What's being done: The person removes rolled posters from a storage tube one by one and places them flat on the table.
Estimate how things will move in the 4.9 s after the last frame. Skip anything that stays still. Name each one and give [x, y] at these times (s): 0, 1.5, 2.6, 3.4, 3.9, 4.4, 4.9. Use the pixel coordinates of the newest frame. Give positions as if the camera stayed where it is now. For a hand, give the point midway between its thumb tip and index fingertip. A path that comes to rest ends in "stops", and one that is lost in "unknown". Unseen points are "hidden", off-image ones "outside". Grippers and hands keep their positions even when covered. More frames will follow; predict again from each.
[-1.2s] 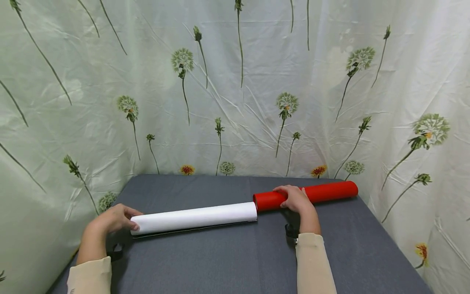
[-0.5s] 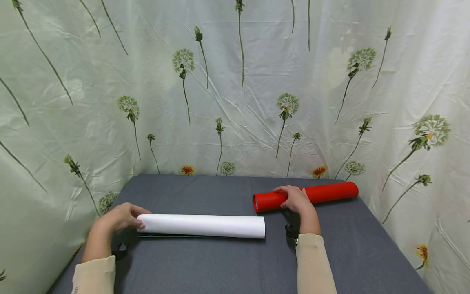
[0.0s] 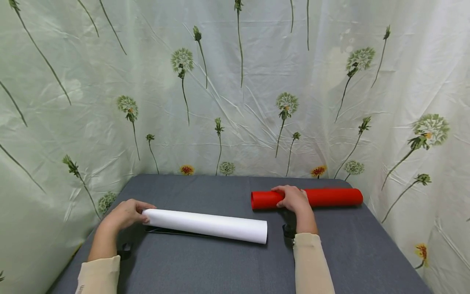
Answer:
red storage tube: [309, 198] [312, 217] [305, 216] [302, 213] [292, 206] [281, 200] [269, 192]
white-backed rolled racing poster: [204, 225] [208, 225] [209, 225] [213, 223] [218, 222] [224, 221] [228, 219]
left hand: [148, 217] [153, 216] [154, 217] [158, 217] [162, 217] [168, 218] [172, 219]
right hand: [274, 199] [276, 196] [327, 223] [324, 220] [312, 211] [300, 204] [287, 195]

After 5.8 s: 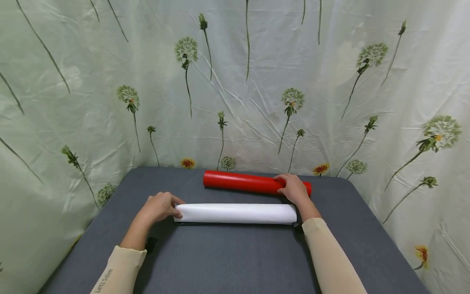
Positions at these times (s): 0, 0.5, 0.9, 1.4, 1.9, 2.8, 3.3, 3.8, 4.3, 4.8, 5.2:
white-backed rolled racing poster: [236, 213] [239, 212] [242, 211] [243, 208] [247, 208] stops
left hand: [180, 213] [185, 211] [189, 209] [192, 207] [195, 207] [195, 207] [204, 202] [228, 206] stops
right hand: [274, 185] [269, 183] [269, 181] [270, 207] [273, 211] [272, 208] [272, 207] [272, 207] [271, 206] stops

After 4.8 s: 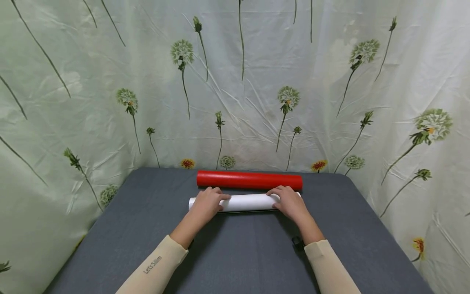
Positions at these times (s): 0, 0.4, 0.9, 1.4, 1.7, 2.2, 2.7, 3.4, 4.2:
white-backed rolled racing poster: [245, 203] [245, 202] [246, 202] [246, 204] [246, 208] [244, 214] [244, 218] stops
left hand: [224, 205] [224, 205] [224, 205] [227, 211] [232, 217] [240, 222] [246, 226] [246, 228] [250, 224]
right hand: [269, 202] [269, 200] [267, 201] [264, 200] [262, 199] [257, 199] [253, 204] [252, 213] [252, 215]

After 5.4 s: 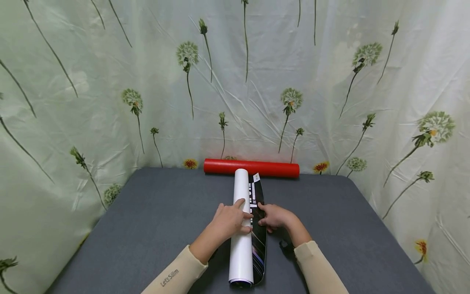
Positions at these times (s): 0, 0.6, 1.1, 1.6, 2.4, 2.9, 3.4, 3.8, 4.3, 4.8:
right hand: [256, 215] [259, 215] [261, 215] [263, 214] [265, 214] [266, 214] stops

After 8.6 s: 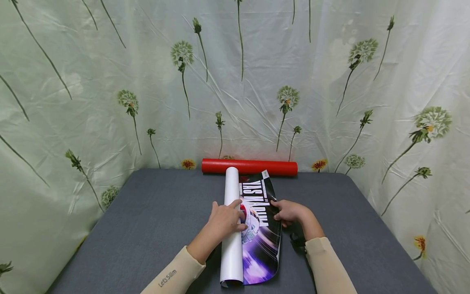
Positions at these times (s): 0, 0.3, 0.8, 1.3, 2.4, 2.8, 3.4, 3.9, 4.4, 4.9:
right hand: [271, 212] [271, 211] [273, 212] [274, 212] [276, 212] [276, 212] [279, 211] stops

